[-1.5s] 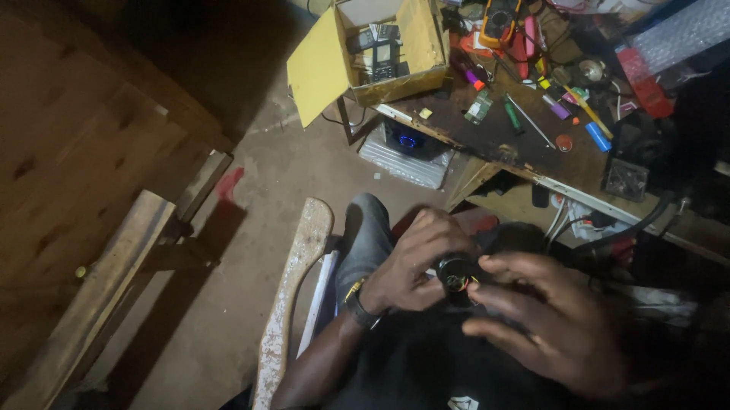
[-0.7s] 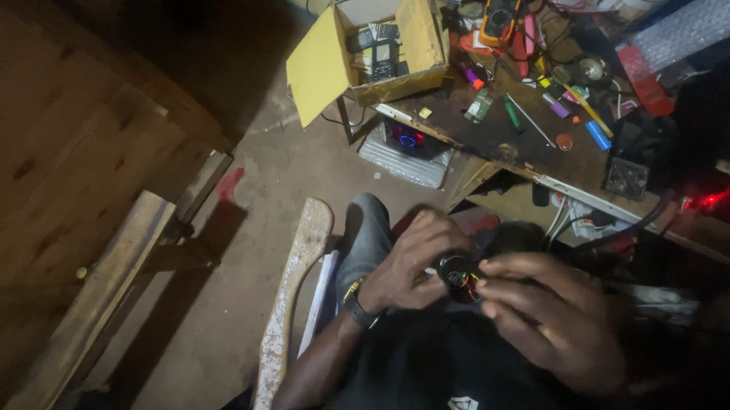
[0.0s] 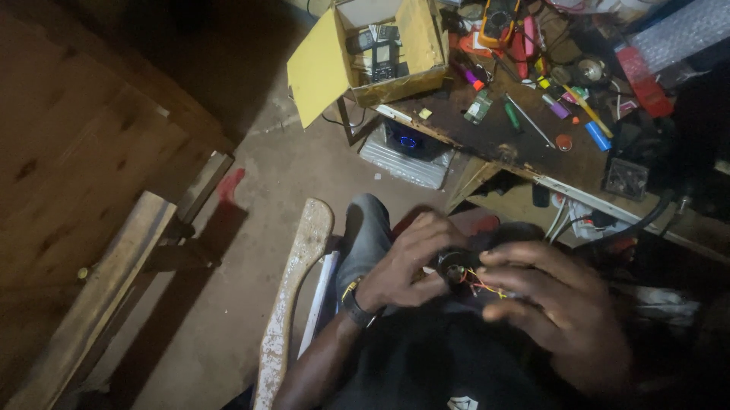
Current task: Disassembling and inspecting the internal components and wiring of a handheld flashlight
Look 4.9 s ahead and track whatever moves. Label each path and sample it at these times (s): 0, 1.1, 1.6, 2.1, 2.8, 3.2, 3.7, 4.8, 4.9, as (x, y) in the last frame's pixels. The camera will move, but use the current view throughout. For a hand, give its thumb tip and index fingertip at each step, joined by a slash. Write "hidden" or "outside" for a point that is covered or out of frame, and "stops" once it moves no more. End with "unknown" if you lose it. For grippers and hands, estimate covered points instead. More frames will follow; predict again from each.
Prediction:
black flashlight body: (455, 268) (465, 290) (459, 280) (462, 289) (455, 289) (449, 262) (449, 266) (468, 278) (465, 276)
green battery pack: hidden hidden hidden (464, 297) (453, 289) hidden hidden (473, 288) (472, 284)
round black flashlight LED head: hidden hidden (514, 320) hidden hidden hidden hidden (490, 314) (486, 312)
left hand: (457, 269)/(467, 254) (475, 297)/(481, 272) (470, 288)/(475, 263) (475, 298)/(486, 271) (468, 304)/(483, 268) (459, 266)/(471, 240) (464, 274)/(469, 246) (477, 292)/(486, 257) (476, 286)/(482, 258)
right hand: (486, 310)/(480, 280) (539, 355)/(522, 322) (536, 292)/(504, 284) (534, 284)/(513, 268) (523, 333)/(499, 280) (433, 305)/(457, 267) (443, 299)/(457, 295) (505, 311)/(514, 294) (501, 302)/(508, 284)

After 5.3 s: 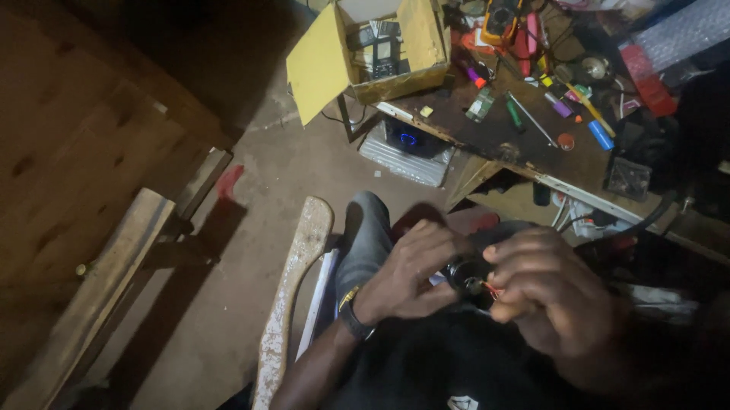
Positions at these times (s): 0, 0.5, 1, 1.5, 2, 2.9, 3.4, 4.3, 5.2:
black flashlight body: (465, 274) (467, 274) (465, 274) (465, 272) (468, 272) (461, 276) (475, 293) (467, 258) (460, 250)
green battery pack: (472, 284) (475, 282) (467, 280) (470, 280) (473, 279) (465, 284) (476, 302) hidden hidden
round black flashlight LED head: (486, 311) (487, 308) (488, 304) (489, 306) (492, 305) (481, 308) (476, 332) (481, 275) (477, 261)
left hand: (470, 280)/(471, 258) (472, 285)/(477, 258) (473, 281)/(473, 262) (473, 282)/(475, 259) (477, 278)/(476, 256) (466, 288)/(474, 261) (481, 297)/(507, 277) (455, 266)/(474, 241) (451, 257)/(453, 253)
right hand: (497, 309)/(504, 298) (503, 293)/(510, 283) (488, 300)/(499, 279) (491, 298)/(501, 285) (495, 294)/(514, 282) (488, 290)/(489, 286) (490, 330)/(494, 327) (491, 268)/(487, 262) (482, 259)/(463, 250)

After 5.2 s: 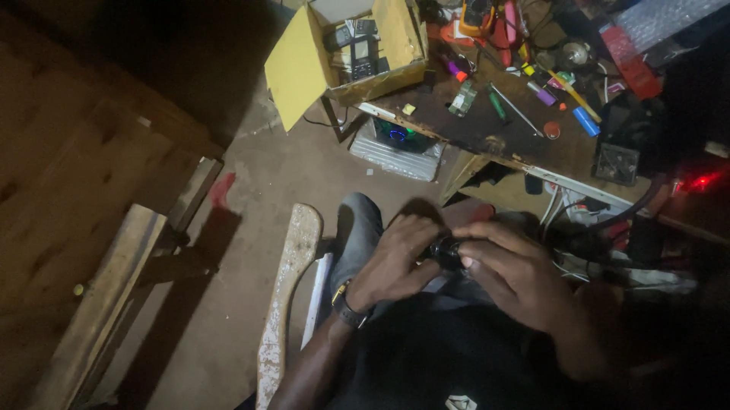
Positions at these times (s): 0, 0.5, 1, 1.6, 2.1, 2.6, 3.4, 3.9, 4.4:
black flashlight body: (446, 252) (436, 242) (395, 216) (389, 188) (411, 212) (439, 251) (445, 260) (455, 259) (450, 254)
green battery pack: hidden hidden hidden hidden (414, 215) (442, 256) (447, 264) (459, 265) (469, 271)
round black flashlight LED head: (464, 261) (462, 254) (422, 219) (417, 189) (438, 236) (462, 282) (460, 296) (468, 291) hidden
thin dark metal tweezers: hidden hidden hidden hidden (601, 154) (555, 296) (541, 299) (530, 305) (518, 278)
left hand: (438, 259)/(440, 255) (432, 253)/(439, 235) (402, 229)/(399, 201) (394, 199)/(395, 174) (418, 220)/(429, 199) (448, 259)/(458, 233) (447, 270)/(467, 247) (455, 272)/(473, 244) (454, 263)/(468, 243)
right hand: (468, 260)/(449, 252) (495, 222)/(483, 208) (473, 63)/(473, 56) (483, 36)/(484, 37) (569, 187)/(564, 152) (501, 291)/(481, 276) (489, 297)/(473, 279) (489, 298)/(471, 280) (567, 310)/(539, 285)

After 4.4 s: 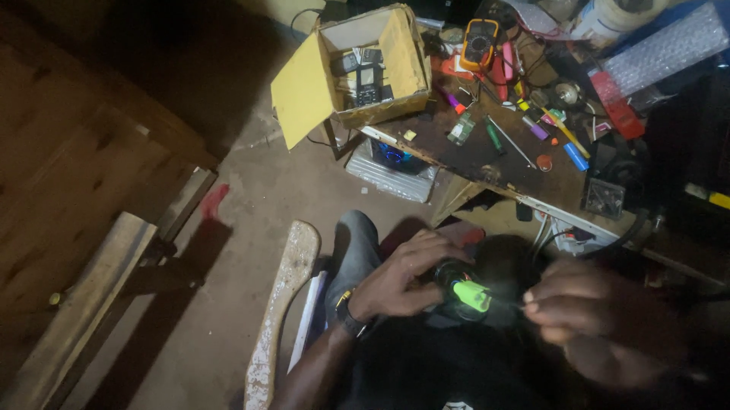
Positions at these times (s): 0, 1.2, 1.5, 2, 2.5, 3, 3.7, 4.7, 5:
black flashlight body: (453, 279) (446, 261) (452, 245) (449, 227) (418, 206) (411, 186) (426, 185) (464, 236) (464, 235)
green battery pack: (471, 296) (518, 294) (494, 283) (467, 263) (425, 232) (414, 212) (420, 210) (469, 272) (471, 273)
round black flashlight LED head: hidden (481, 280) (480, 247) (460, 223) (444, 203) (442, 186) (448, 175) (509, 248) (509, 248)
thin dark metal tweezers: (519, 305) (575, 294) (548, 285) (554, 330) (509, 162) (491, 93) hidden hidden hidden
left hand: (457, 288)/(470, 268) (453, 273)/(464, 244) (460, 268)/(463, 223) (459, 275)/(460, 238) (423, 232)/(428, 210) (416, 209)/(421, 189) (428, 218)/(431, 190) (470, 279)/(482, 243) (468, 282)/(480, 247)
right hand: (565, 338)/(540, 313) (667, 324)/(624, 317) (635, 310)/(584, 294) (519, 323)/(520, 301) (547, 294)/(532, 267) (478, 91)/(495, 92) (501, 176)/(465, 147) (504, 269)/(500, 231) (506, 269)/(501, 232)

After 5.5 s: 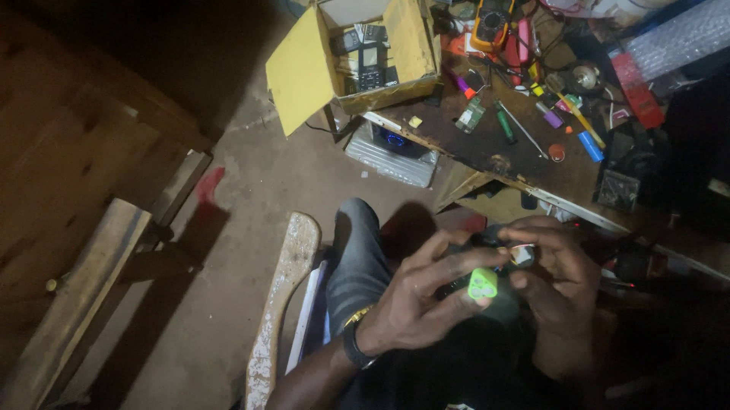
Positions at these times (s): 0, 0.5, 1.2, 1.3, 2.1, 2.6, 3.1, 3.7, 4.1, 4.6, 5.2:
black flashlight body: (479, 245) (453, 296) (447, 302) (447, 302) (450, 311) (460, 304) (459, 309) (475, 311) (470, 306) (478, 324) (475, 315)
green battery pack: (482, 285) (446, 241) (453, 226) (454, 227) (466, 229) (458, 250) (455, 270) (462, 289) (458, 279) (451, 316) (482, 307)
round black flashlight LED head: (522, 255) (537, 272) (537, 278) (538, 276) (536, 262) (541, 281) hidden hidden hidden hidden hidden
left hand: (480, 295)/(495, 257) (441, 261)/(484, 233) (439, 233)/(490, 231) (441, 231)/(492, 233) (447, 233)/(498, 247) (448, 259)/(496, 245) (447, 285)/(489, 261) (457, 302)/(492, 265) (452, 293)/(490, 267) (471, 330)/(490, 297) (480, 308)/(498, 265)
right hand: (516, 277)/(512, 237) (527, 292)/(535, 248) (527, 298)/(529, 253) (528, 297)/(534, 250) (525, 279)/(527, 238) (521, 291)/(513, 268) (506, 307)/(501, 289) (502, 300)/(493, 288) (511, 290)/(502, 284) (522, 314)/(506, 305) (475, 331)/(497, 291)

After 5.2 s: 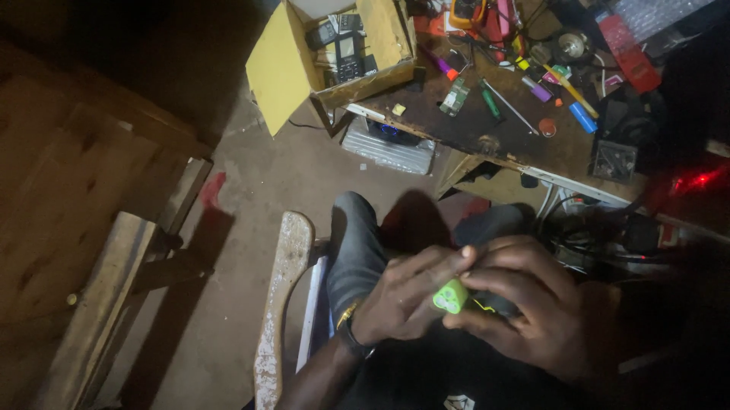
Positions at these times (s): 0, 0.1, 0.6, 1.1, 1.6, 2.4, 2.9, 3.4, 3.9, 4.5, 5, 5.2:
black flashlight body: (449, 303) (448, 302) (444, 293) (448, 308) (455, 312) (463, 303) (464, 302) (465, 301) (463, 281) (457, 284) (443, 281) (451, 280)
green battery pack: (451, 296) (458, 296) (513, 267) (516, 274) (529, 327) (548, 302) (539, 290) (536, 293) (488, 253) (465, 247) (449, 240) (447, 241)
round black flashlight LED head: hidden hidden (503, 304) (497, 314) (506, 319) (519, 326) (522, 322) (520, 326) (510, 293) (496, 285) (496, 280) (515, 287)
left hand: (452, 296)/(465, 252) (454, 298)/(467, 250) (459, 320)/(460, 256) (467, 331)/(457, 278) (470, 330)/(464, 284) (475, 316)/(468, 272) (473, 313)/(470, 271) (482, 324)/(474, 270) (452, 286)/(477, 266) (455, 246)/(481, 254) (448, 248)/(461, 249) (448, 252)/(457, 250)
right hand: (442, 321)/(462, 279) (442, 322)/(465, 276) (524, 287)/(494, 260) (527, 292)/(495, 262) (532, 359)/(515, 300) (550, 329)/(538, 278) (544, 312)/(531, 268) (540, 315)/(530, 268) (498, 261)/(486, 235) (464, 238)/(457, 231) (495, 254)/(477, 224) (476, 283)/(473, 261)

